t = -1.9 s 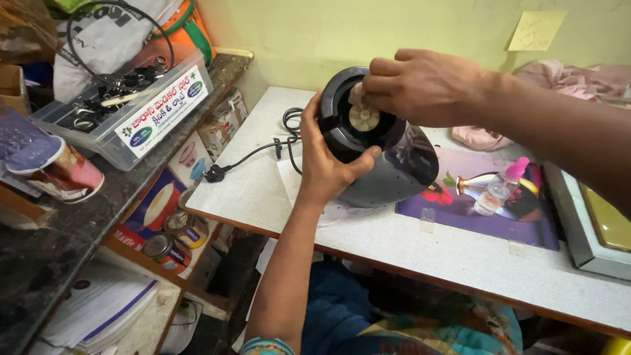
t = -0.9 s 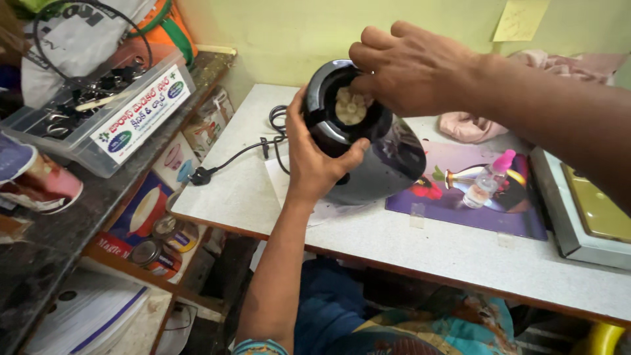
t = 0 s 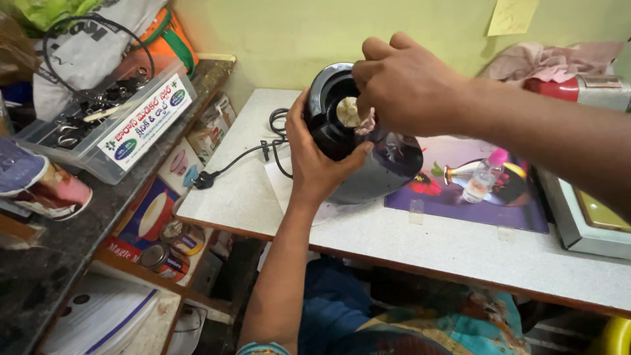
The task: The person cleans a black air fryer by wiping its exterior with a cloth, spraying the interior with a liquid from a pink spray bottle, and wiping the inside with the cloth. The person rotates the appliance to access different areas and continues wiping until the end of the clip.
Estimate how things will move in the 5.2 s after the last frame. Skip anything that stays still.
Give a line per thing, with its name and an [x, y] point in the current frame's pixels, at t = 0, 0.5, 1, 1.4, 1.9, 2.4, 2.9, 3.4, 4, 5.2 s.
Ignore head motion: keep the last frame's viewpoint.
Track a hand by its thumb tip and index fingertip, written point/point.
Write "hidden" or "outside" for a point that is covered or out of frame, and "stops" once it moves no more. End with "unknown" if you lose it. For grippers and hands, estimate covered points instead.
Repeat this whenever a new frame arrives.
small pink wiping cloth: [366, 123] [355, 122] [332, 116] [330, 118] [335, 101] [337, 114] [331, 115] [333, 116] [334, 112] [370, 87]
left hand: [370, 145]/[306, 91] [362, 141]/[297, 91] [365, 150]/[309, 92] [376, 149]/[309, 93] [370, 147]/[303, 93] [371, 148]/[313, 94] [369, 144]/[311, 88] [368, 145]/[307, 89] [373, 140]/[312, 86] [379, 161]/[313, 100]
right hand: [383, 122]/[369, 124] [389, 121]/[362, 117] [342, 129]/[341, 134] [333, 122]/[345, 112] [347, 81]/[351, 71] [348, 119]/[344, 119] [339, 118]/[337, 109] [350, 124]/[336, 115] [340, 107]/[342, 103] [391, 57]/[390, 59]

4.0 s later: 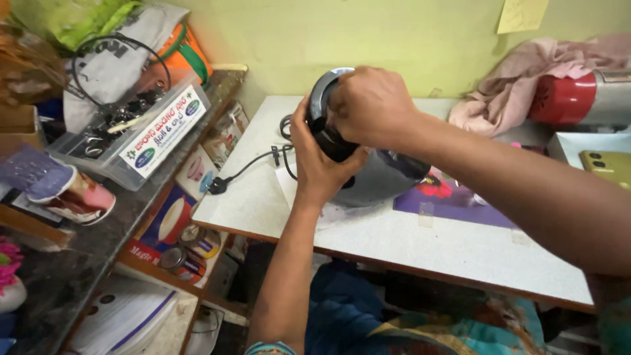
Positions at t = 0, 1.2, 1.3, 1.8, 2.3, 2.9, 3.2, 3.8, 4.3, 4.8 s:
small pink wiping cloth: [332, 118] [359, 95] [382, 90] [353, 120] [346, 126] [355, 111] [376, 111] [390, 76] [404, 40] [327, 81]
left hand: [370, 145]/[309, 95] [375, 166]/[308, 108] [379, 167]/[311, 109] [381, 168]/[310, 109] [379, 166]/[309, 106] [379, 167]/[310, 108] [381, 161]/[314, 104] [389, 155]/[322, 98] [376, 143]/[316, 92] [362, 141]/[302, 93]
right hand: [337, 113]/[339, 110] [378, 65]/[378, 67] [393, 55]/[410, 58] [361, 143]/[340, 126] [351, 142]/[362, 120] [380, 125]/[359, 110] [386, 121]/[368, 104] [380, 144]/[381, 140] [414, 16]/[404, 38] [332, 78]/[334, 73]

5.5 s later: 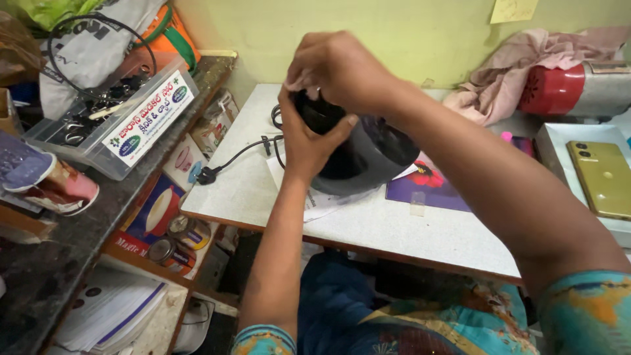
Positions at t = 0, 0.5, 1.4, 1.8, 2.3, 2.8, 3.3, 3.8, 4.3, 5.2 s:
black mixer base appliance: [348, 136] [339, 132] [336, 117] [336, 117] [315, 125] [316, 107] [321, 115] stops
small pink wiping cloth: [304, 83] [302, 93] [334, 126] [369, 89] [350, 98] [363, 95] [341, 83] [345, 140] [371, 169] [353, 158]
clear spray bottle with pink top: [505, 139] [505, 139] [505, 139] [505, 139] [505, 139] [505, 139] [505, 139] [505, 139] [479, 146] [408, 160]
left hand: [355, 119]/[297, 72] [330, 100]/[284, 68] [322, 104]/[283, 68] [324, 100]/[283, 66] [330, 105]/[259, 97] [360, 146]/[311, 104] [323, 143]/[276, 116] [345, 161]/[322, 134] [371, 171]/[373, 164] [353, 160]/[355, 155]
right hand: [312, 79]/[293, 77] [320, 99]/[306, 95] [344, 129]/[337, 124] [369, 88]/[369, 85] [346, 96]/[349, 96] [359, 91]/[362, 89] [349, 92]/[346, 84] [347, 147]/[352, 141] [459, 160]/[526, 124] [386, 170]/[403, 107]

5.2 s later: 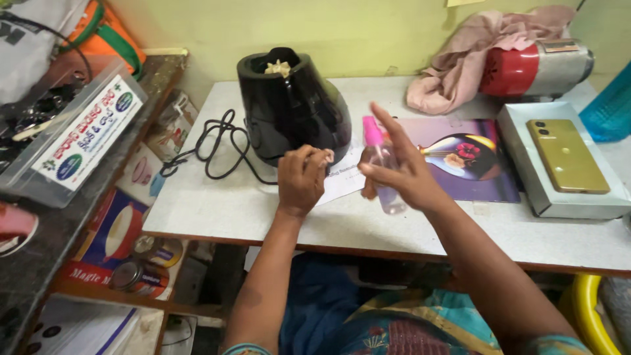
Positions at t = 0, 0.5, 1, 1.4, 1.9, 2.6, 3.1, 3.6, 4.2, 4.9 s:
small pink wiping cloth: [325, 157] [308, 151] [310, 150] [310, 153] [313, 151] [329, 190] [331, 200] [338, 184] hidden hidden
clear spray bottle with pink top: [383, 168] [311, 107] [309, 108] [306, 108] [310, 103] [338, 158] [361, 151] [357, 145] [323, 137] [301, 116]
left hand: [325, 160]/[328, 154] [306, 151]/[308, 146] [309, 152]/[311, 147] [310, 154]/[311, 150] [313, 153]/[314, 149] [322, 186]/[336, 190] [360, 195]/[347, 197] [361, 186]/[353, 166] [328, 172]/[328, 150] [307, 169]/[308, 169]
right hand: [360, 170]/[372, 102] [305, 120]/[301, 74] [304, 120]/[300, 72] [306, 112]/[298, 72] [308, 117]/[305, 69] [344, 145]/[328, 93] [365, 121]/[351, 100] [355, 129]/[377, 79] [312, 130]/[322, 73] [304, 121]/[303, 79]

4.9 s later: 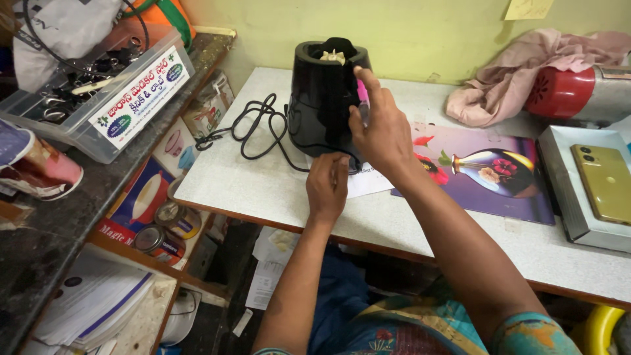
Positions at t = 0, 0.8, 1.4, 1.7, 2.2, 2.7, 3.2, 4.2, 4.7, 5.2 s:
small pink wiping cloth: hidden [352, 158] [362, 160] [372, 92] [332, 58] [326, 52] [349, 98] [345, 79] [346, 89] [343, 61]
clear spray bottle with pink top: [363, 102] [479, 147] stops
left hand: [346, 159]/[346, 159] [357, 165]/[346, 144] [363, 156]/[362, 141] [335, 107]/[312, 78] [312, 79]/[315, 58] [318, 66]/[320, 49] [348, 49]/[339, 59] [311, 42]/[327, 38] [315, 44]/[330, 40] [307, 44]/[321, 25]
right hand: [354, 110]/[362, 67] [454, 140]/[493, 114] [380, 156]/[384, 154] [379, 81]/[380, 72] [342, 85]/[334, 66] [333, 58]/[335, 51] [355, 105]/[349, 87] [347, 77]/[350, 62] [355, 104]/[344, 86] [349, 69]/[344, 47]

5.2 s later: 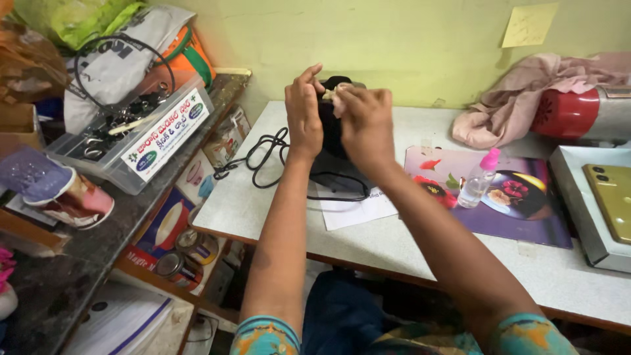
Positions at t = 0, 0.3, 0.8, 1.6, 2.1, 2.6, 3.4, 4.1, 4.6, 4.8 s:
black mixer base appliance: [337, 135] [332, 133] [337, 135] [338, 133] [337, 131] [335, 130] [345, 133] [348, 127] [351, 128] [353, 127]
small pink wiping cloth: [340, 99] [337, 102] [341, 125] [340, 117] [341, 93] [339, 102] [385, 136] [357, 87] [367, 89] [359, 76]
right hand: [347, 105]/[340, 87] [342, 112]/[349, 81] [347, 128]/[350, 116] [356, 124]/[341, 97] [347, 102]/[343, 89] [348, 109]/[348, 95] [400, 135]/[401, 131] [361, 94]/[361, 84] [369, 88]/[366, 81] [361, 71]/[357, 67]

